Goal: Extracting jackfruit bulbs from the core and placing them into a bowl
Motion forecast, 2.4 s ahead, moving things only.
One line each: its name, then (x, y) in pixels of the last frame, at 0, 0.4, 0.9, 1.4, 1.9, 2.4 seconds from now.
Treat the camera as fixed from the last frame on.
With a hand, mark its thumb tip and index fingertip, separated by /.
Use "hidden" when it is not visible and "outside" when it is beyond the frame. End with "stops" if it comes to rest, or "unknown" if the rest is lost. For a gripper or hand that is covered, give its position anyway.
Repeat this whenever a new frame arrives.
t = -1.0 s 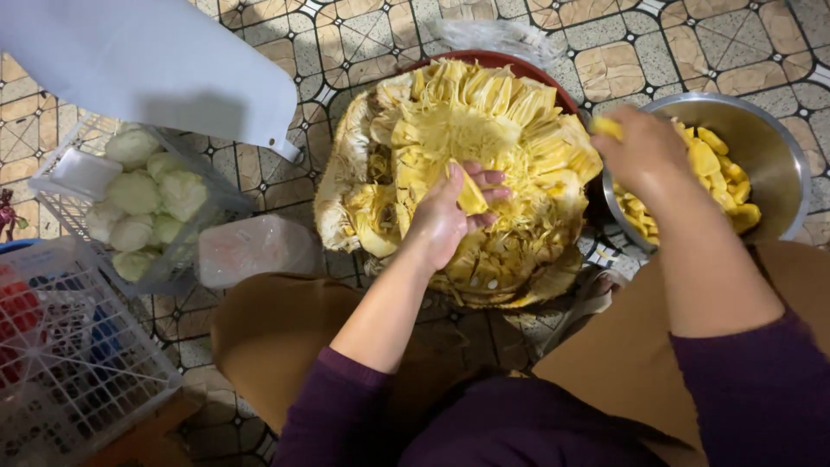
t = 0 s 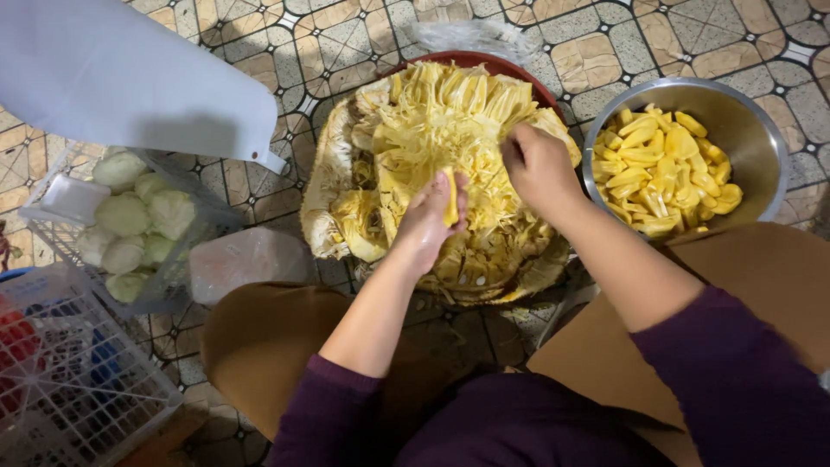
yellow jackfruit bulb: (449, 196) (444, 205) (626, 150) (673, 136) (582, 159) (691, 136)
left hand: (438, 169)/(465, 182) (420, 187)/(444, 185) (406, 285)/(416, 281) (493, 304)/(483, 305) (576, 211)/(552, 159) (492, 179)/(470, 112)
right hand: (502, 147)/(505, 147) (453, 208)/(452, 175) (641, 169)/(624, 150) (665, 150)/(668, 128) (577, 176)/(563, 145) (674, 145)/(692, 123)

